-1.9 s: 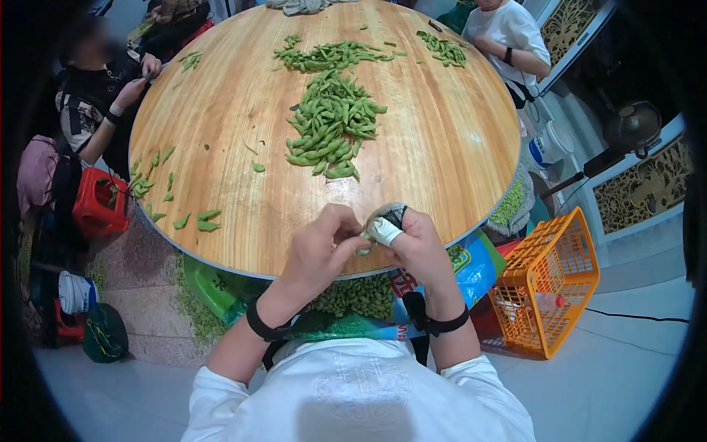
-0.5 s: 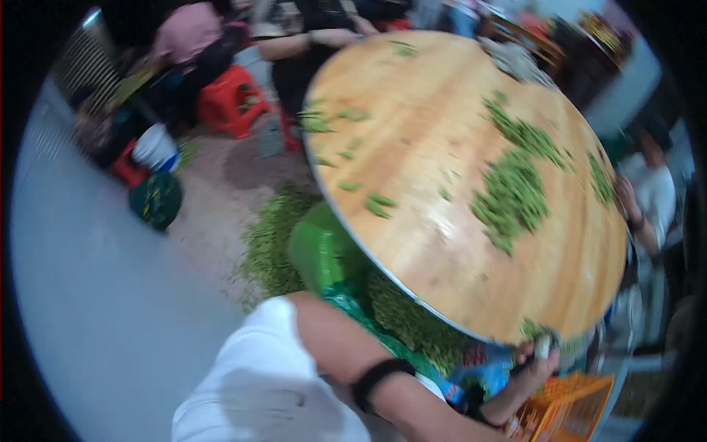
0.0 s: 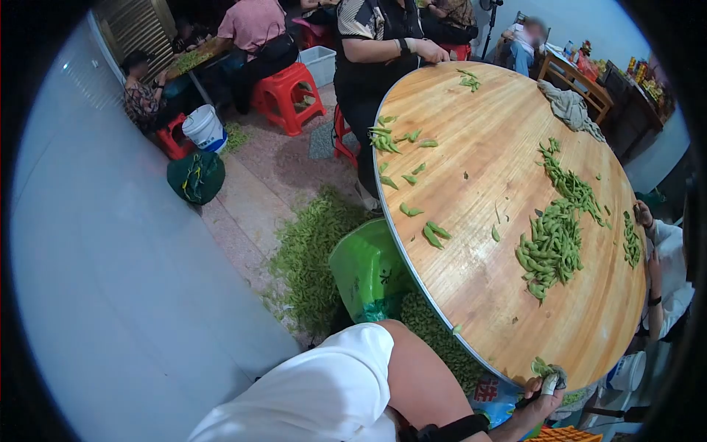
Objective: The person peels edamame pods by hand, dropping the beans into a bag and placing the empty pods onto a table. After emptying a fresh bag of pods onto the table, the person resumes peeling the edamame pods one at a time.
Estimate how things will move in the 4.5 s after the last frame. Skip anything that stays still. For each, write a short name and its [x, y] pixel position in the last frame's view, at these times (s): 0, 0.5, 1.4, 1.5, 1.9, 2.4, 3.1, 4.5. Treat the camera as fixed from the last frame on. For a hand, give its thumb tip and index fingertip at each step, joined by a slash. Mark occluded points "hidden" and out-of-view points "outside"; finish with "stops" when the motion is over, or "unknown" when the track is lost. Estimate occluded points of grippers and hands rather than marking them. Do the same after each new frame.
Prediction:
green and blue woven sack: [392, 304] [392, 304] [392, 304] [392, 304] [392, 304] [446, 381] [357, 292] [343, 277]
small black-handled knife: hidden hidden hidden hidden [535, 350] [529, 415] hidden hidden

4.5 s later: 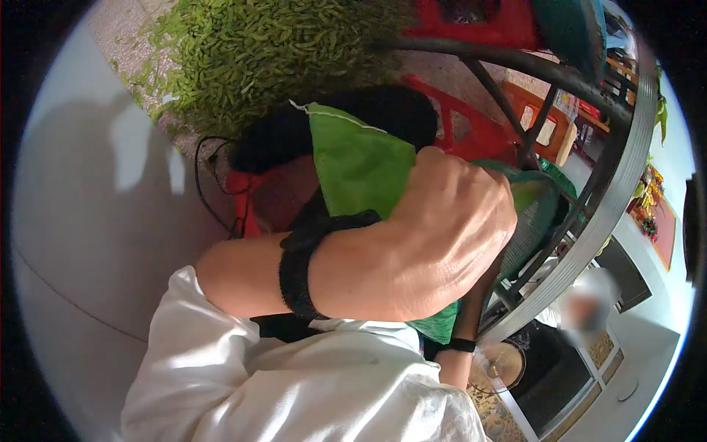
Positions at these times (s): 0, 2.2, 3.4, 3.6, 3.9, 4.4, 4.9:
green and blue woven sack: [381, 182] hidden [397, 307] stops

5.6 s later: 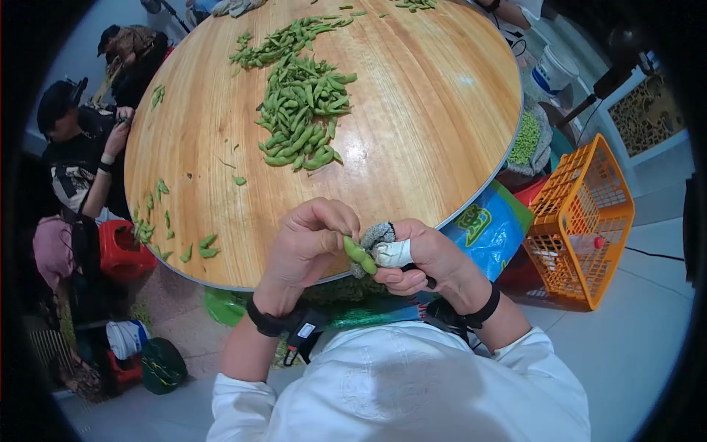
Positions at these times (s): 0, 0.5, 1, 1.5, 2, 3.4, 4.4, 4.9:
small black-handled knife: [413, 269] hidden hidden hidden hidden hidden [366, 232] [362, 238]
green edamame pod: [360, 255] [368, 227] [358, 220] [345, 215] [360, 239] hidden [200, 202] [200, 202]
left hand: [346, 240]/[340, 233] [360, 226]/[361, 212] [368, 234]/[364, 218] [346, 223]/[354, 206] [356, 242]/[356, 232] [245, 191]/[242, 177] [323, 221]/[322, 204] [331, 222]/[326, 211]
right hand: [380, 253]/[370, 260] [385, 236]/[379, 237] [384, 236]/[375, 229] [385, 229]/[381, 219] [379, 225]/[377, 231] [377, 268]/[367, 249] [361, 241]/[349, 237] [360, 251]/[356, 254]

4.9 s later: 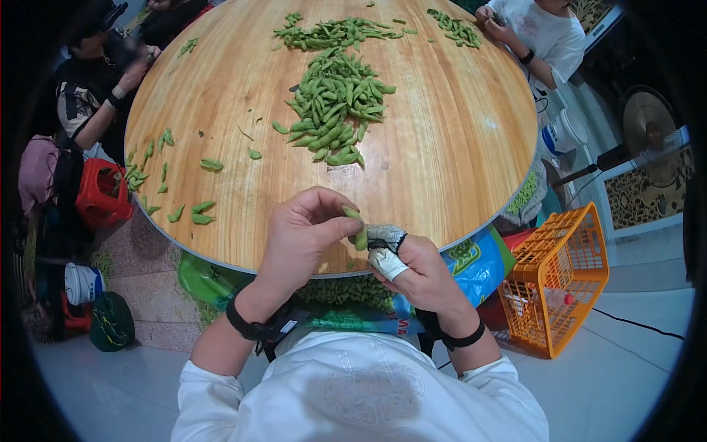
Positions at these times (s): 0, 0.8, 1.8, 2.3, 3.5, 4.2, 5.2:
green edamame pod: [357, 228] [370, 218] [385, 236] [400, 243] [387, 252] [389, 260] [410, 287]
left hand: [355, 221]/[352, 209] [375, 236]/[374, 217] [387, 238]/[388, 231] [389, 227]/[391, 225] [381, 244]/[388, 233] [382, 260]/[386, 253] [399, 293]/[404, 284]
right hand: [374, 256]/[367, 258] [388, 248]/[382, 244] [394, 248]/[395, 239] [410, 245]/[407, 242] [397, 261]/[399, 249] [400, 269]/[406, 255] [410, 258]/[405, 267]

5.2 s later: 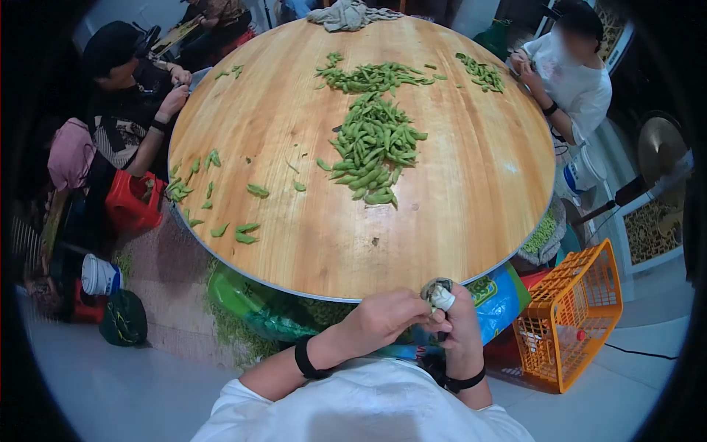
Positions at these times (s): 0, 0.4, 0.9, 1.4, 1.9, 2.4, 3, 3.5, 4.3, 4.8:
small black-handled knife: hidden hidden hidden [451, 302] hidden hidden [398, 287] [391, 298] hidden hidden
green edamame pod: [431, 313] [408, 320] [398, 304] [281, 197] [274, 187] [268, 178] stops
short green edamame pod: [299, 186] [299, 186] [299, 186] [299, 186] [298, 188] [346, 250] [384, 283] [384, 286] [388, 298] hidden
left hand: [421, 317]/[427, 310] [415, 330]/[411, 321] [376, 305]/[376, 294] [408, 309]/[416, 252] [288, 195]/[293, 182] [342, 253]/[341, 245] [376, 279]/[378, 271] [375, 280]/[377, 280] [373, 307]/[377, 298] [312, 165]/[315, 162]
right hand: [433, 289]/[428, 296] [440, 290]/[437, 293] [408, 313]/[403, 300] [457, 278]/[450, 258] [445, 282]/[433, 266] [407, 293]/[400, 278] [393, 292]/[386, 285] [394, 306]/[386, 291] [395, 310]/[391, 304] [404, 313]/[395, 298]

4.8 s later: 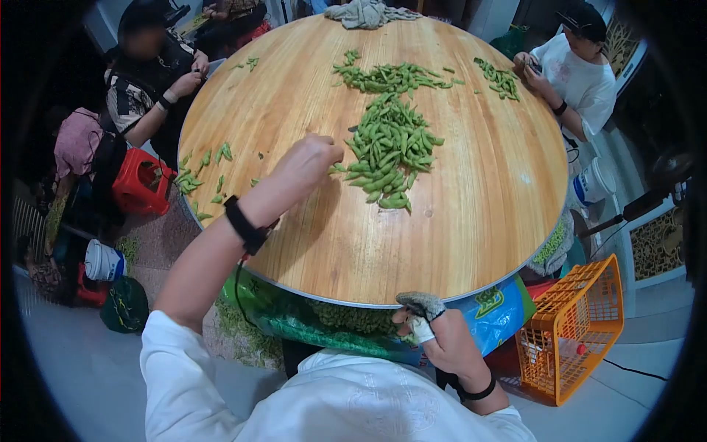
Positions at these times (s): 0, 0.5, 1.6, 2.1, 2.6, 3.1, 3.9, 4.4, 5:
short green edamame pod: hidden hidden [404, 258] [415, 295] [344, 239] [284, 191] stops
slim green edamame pod: [338, 168] [319, 186] stops
left hand: [327, 165]/[330, 163] [323, 172]/[320, 169] [407, 261]/[405, 256] [401, 288]/[408, 286] [323, 221]/[330, 218] [382, 188]/[385, 177] [406, 252]/[405, 238] [405, 262]/[406, 248] [407, 268]/[409, 257]
right hand: [413, 321]/[405, 305] [419, 297]/[408, 286] [414, 287]/[407, 277] [433, 292]/[423, 297] [417, 330]/[411, 321] [419, 316]/[414, 309] [423, 289]/[415, 279] [423, 290]/[415, 277] [424, 300]/[422, 294]

